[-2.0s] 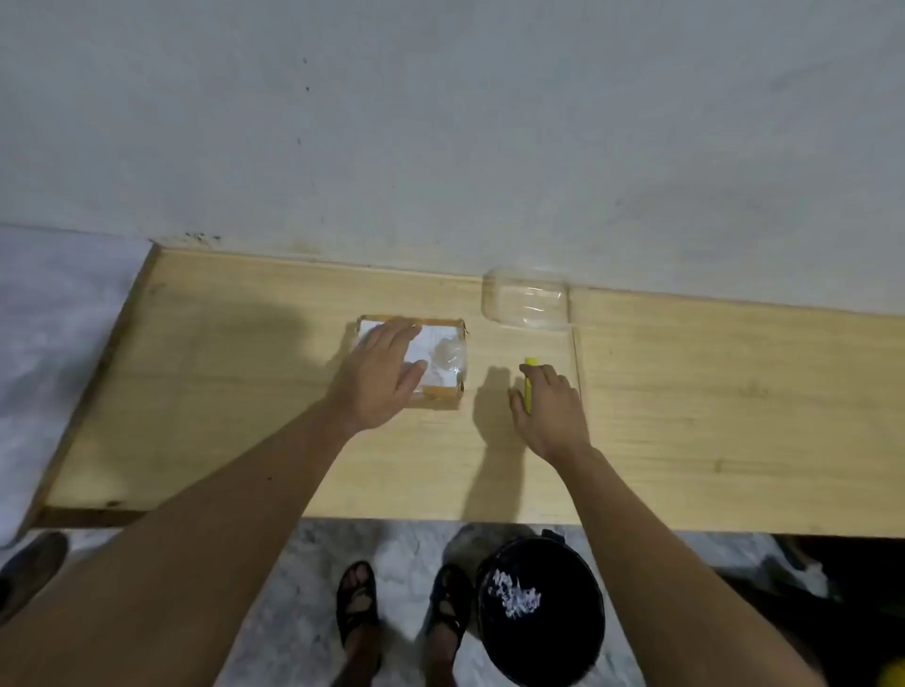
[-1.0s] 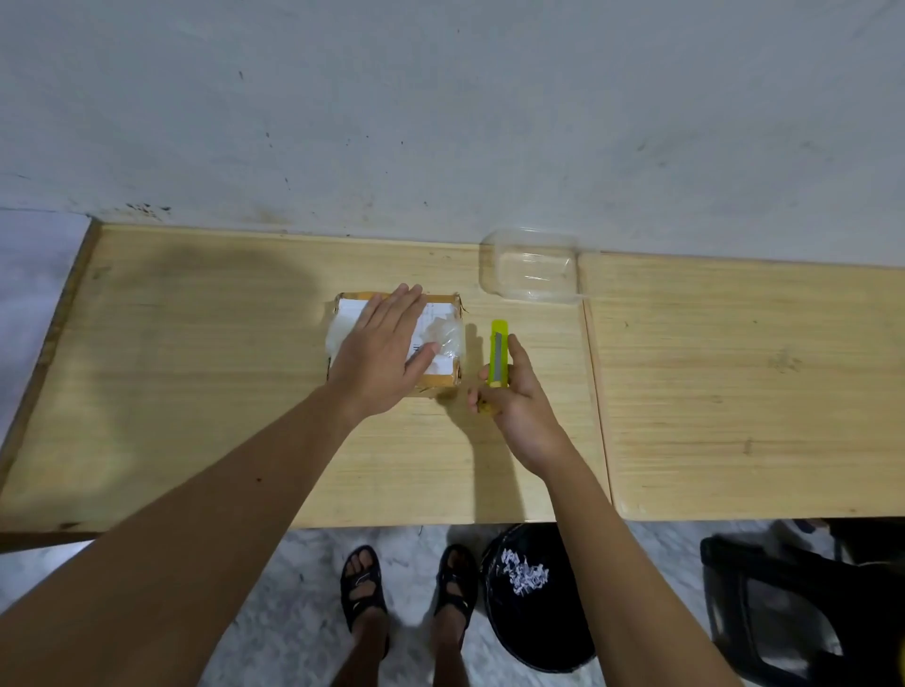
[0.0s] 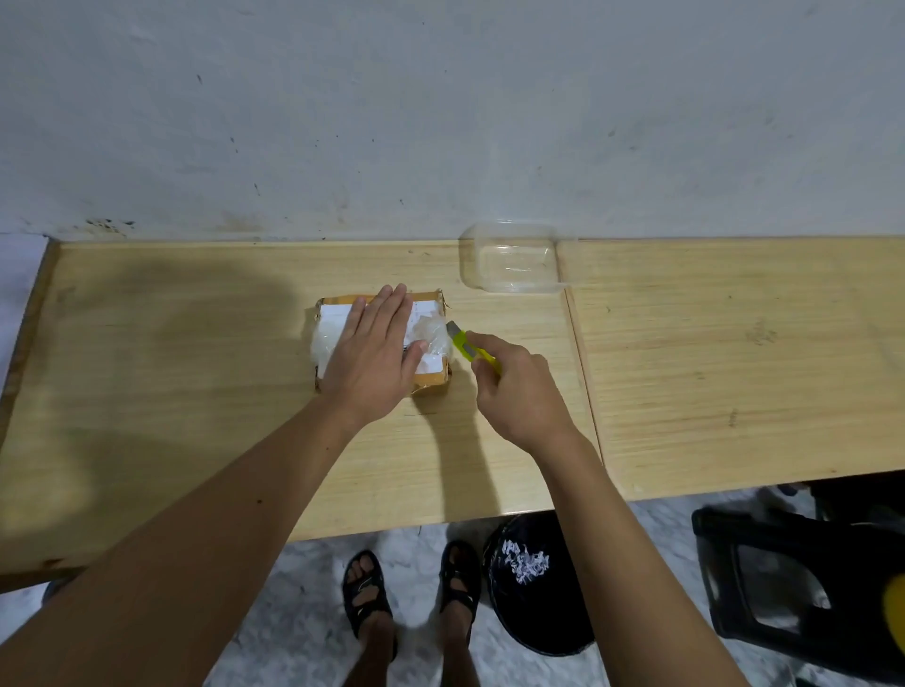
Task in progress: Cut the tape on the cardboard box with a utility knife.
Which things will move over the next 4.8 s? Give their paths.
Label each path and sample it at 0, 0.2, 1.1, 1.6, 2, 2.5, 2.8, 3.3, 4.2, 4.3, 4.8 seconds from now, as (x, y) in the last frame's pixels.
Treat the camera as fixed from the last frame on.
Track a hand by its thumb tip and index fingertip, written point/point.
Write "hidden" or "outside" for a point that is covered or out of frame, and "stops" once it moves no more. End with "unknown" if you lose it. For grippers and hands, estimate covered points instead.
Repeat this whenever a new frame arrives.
cardboard box: (380, 341) (381, 342) (390, 341) (384, 359) (384, 365) (390, 370) (386, 370) (388, 370) (418, 365) (416, 367) (433, 389)
yellow-green utility knife: (477, 353) (477, 359) (497, 416) (478, 423) (480, 429) (467, 400) (453, 383) (461, 390) (520, 434) (528, 433) (536, 434)
left hand: (417, 340)/(401, 298) (419, 341)/(402, 299) (435, 321)/(393, 296) (408, 341)/(373, 295) (430, 355)/(421, 298) (412, 335)/(384, 302) (403, 331)/(384, 304) (403, 327)/(383, 305) (425, 326)/(382, 299) (450, 345)/(419, 295) (486, 351)/(473, 333)
right hand: (484, 356)/(466, 331) (485, 365)/(465, 336) (500, 424)/(496, 391) (479, 431)/(478, 397) (481, 439)/(480, 405) (472, 407)/(470, 375) (458, 387)/(452, 359) (466, 397)/(455, 370) (525, 443)/(523, 410) (535, 444)/(532, 410) (540, 445)/(541, 412)

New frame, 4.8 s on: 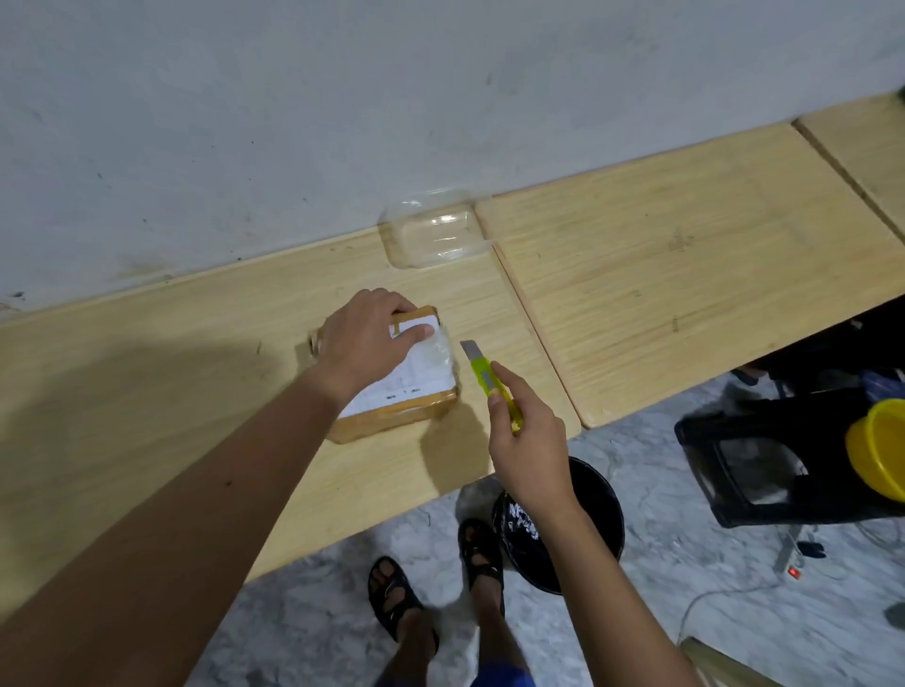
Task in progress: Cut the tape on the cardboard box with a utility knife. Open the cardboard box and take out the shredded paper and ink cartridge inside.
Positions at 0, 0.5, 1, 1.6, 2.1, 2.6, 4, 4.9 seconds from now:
cardboard box: (386, 374) (388, 374) (388, 374) (389, 373) (389, 374) (387, 375) (390, 370) (319, 339)
yellow-green utility knife: (492, 385) (474, 357) (473, 356) (497, 400) (517, 390) (542, 354) (574, 311) (574, 311)
left hand: (427, 322)/(411, 309) (416, 314)/(412, 304) (419, 315)/(410, 306) (419, 316)/(410, 308) (421, 317)/(411, 307) (421, 314)/(413, 306) (421, 339)/(362, 316) (273, 340)/(263, 338)
right hand: (498, 394)/(492, 364) (481, 363)/(471, 335) (483, 364)/(468, 335) (510, 408)/(493, 377) (512, 396)/(498, 369) (529, 352)/(546, 341) (442, 297)/(433, 289) (347, 381)/(372, 353)

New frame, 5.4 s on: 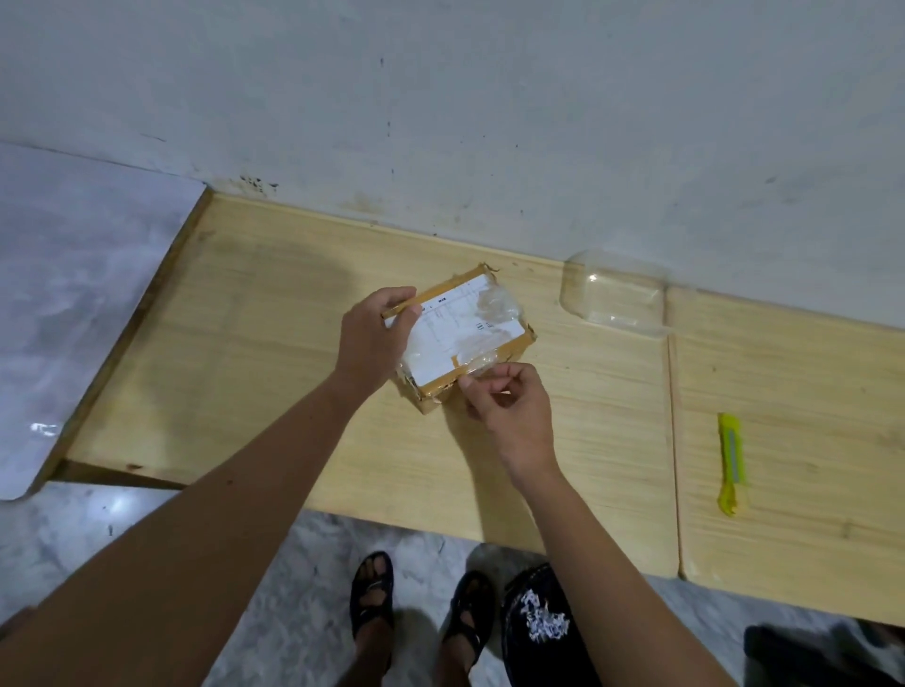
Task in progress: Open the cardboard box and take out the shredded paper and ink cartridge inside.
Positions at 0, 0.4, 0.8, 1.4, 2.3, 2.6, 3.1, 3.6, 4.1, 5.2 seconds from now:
large bunch of white shredded paper: hidden hidden hidden (450, 329) (450, 329) (450, 329) (442, 342) (439, 345) (440, 343) (511, 322)
left hand: (414, 309)/(412, 293) (445, 394)/(380, 314) (436, 407)/(383, 305) (431, 397)/(397, 288) (425, 395)/(406, 284) (425, 396)/(407, 283) (429, 393)/(406, 282) (431, 385)/(405, 282) (429, 389)/(408, 292) (423, 391)/(407, 284)
right hand: (460, 378)/(490, 376) (506, 361)/(501, 320) (508, 335)/(506, 321) (498, 223)/(495, 200) (494, 258)/(492, 248) (477, 308)/(475, 279) (464, 372)/(448, 311) (465, 358)/(457, 333) (445, 370)/(450, 335) (523, 369)/(526, 322)

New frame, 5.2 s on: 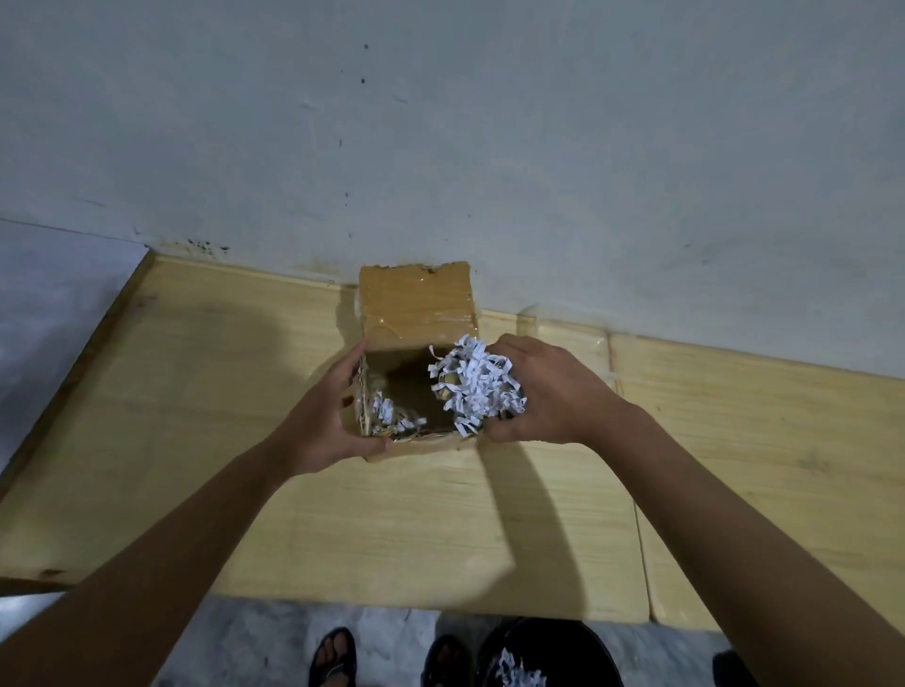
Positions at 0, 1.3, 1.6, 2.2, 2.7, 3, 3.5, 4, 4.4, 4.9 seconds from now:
large bunch of white shredded paper: (477, 382) (531, 445) stops
small clump of white shredded paper: (394, 416) (394, 416) (394, 416) (394, 416) (378, 393) (377, 391) (388, 405) (385, 410) stops
left hand: (391, 455)/(369, 345) (396, 427)/(381, 324) (393, 427)/(370, 328) (379, 438)/(359, 338) (379, 435)/(360, 337) (380, 433)/(362, 337) stops
right hand: (491, 427)/(490, 380) (552, 421)/(543, 417) (524, 402)/(518, 393) (396, 398)/(402, 371) (391, 417)/(377, 383) (379, 396)/(374, 367) (387, 383)/(383, 375) (390, 405)/(387, 395) (389, 419)/(374, 405) (390, 416)/(376, 409)

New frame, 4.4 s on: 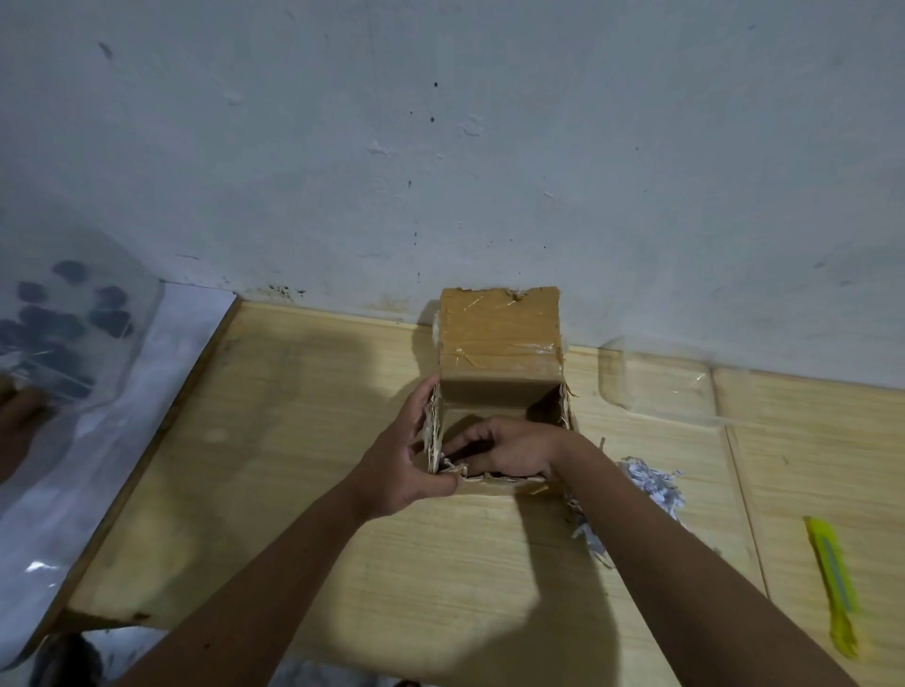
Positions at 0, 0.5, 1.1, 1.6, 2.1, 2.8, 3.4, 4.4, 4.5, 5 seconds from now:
small clump of white shredded paper: (451, 465) (453, 468) (453, 469) (484, 455) (639, 478) hidden hidden hidden hidden hidden
left hand: (455, 489)/(440, 381) (453, 487)/(439, 381) (454, 489)/(437, 382) (450, 493)/(436, 384) (457, 477)/(440, 380) (626, 500)/(620, 417) (642, 577)/(629, 471) (639, 498)/(626, 479) stops
right hand: (461, 469)/(444, 452) (461, 466)/(446, 457) (464, 475)/(445, 466) (493, 448)/(483, 438) (664, 478)/(656, 465) (695, 495)/(677, 467) (661, 552)/(658, 480) (658, 500)/(660, 469) (668, 503)/(670, 465) (663, 573)/(656, 546)

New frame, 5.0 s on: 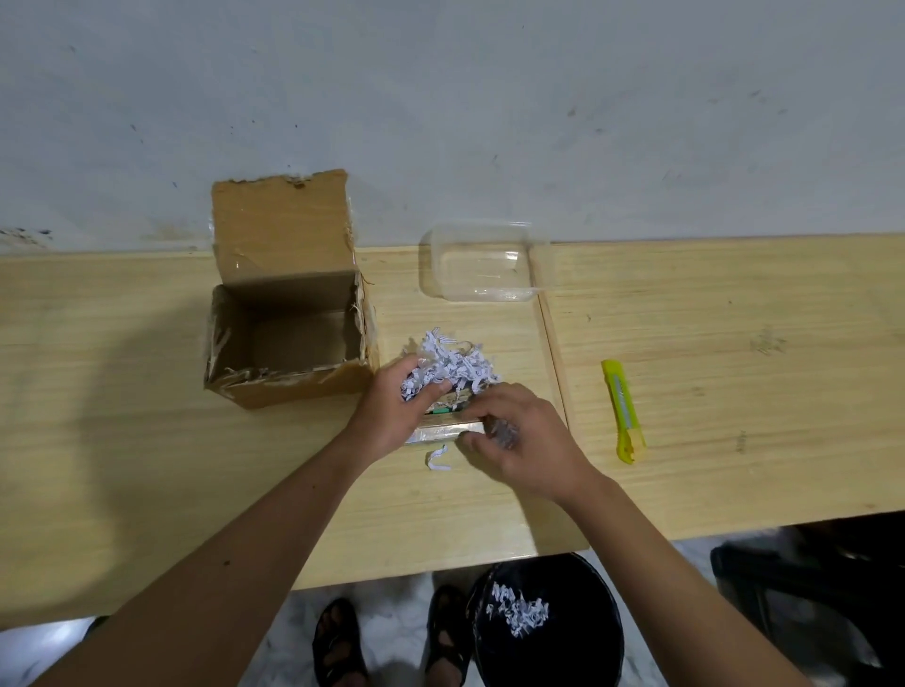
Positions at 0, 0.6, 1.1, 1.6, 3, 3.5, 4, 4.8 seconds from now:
gold and green ink cartridge pack: (447, 429) (443, 436) (530, 368) (539, 322) stops
gold and green ink cartridge pack: (448, 404) (448, 404) (448, 404) (448, 404) (465, 403) (461, 405) (466, 404) (556, 351)
right hand: (469, 436)/(462, 414) (470, 450)/(465, 423) (559, 385)/(556, 348) (562, 341)/(559, 310) (468, 421)/(475, 377) (475, 401)/(464, 386) (468, 425)/(470, 391) (565, 377)/(574, 343)

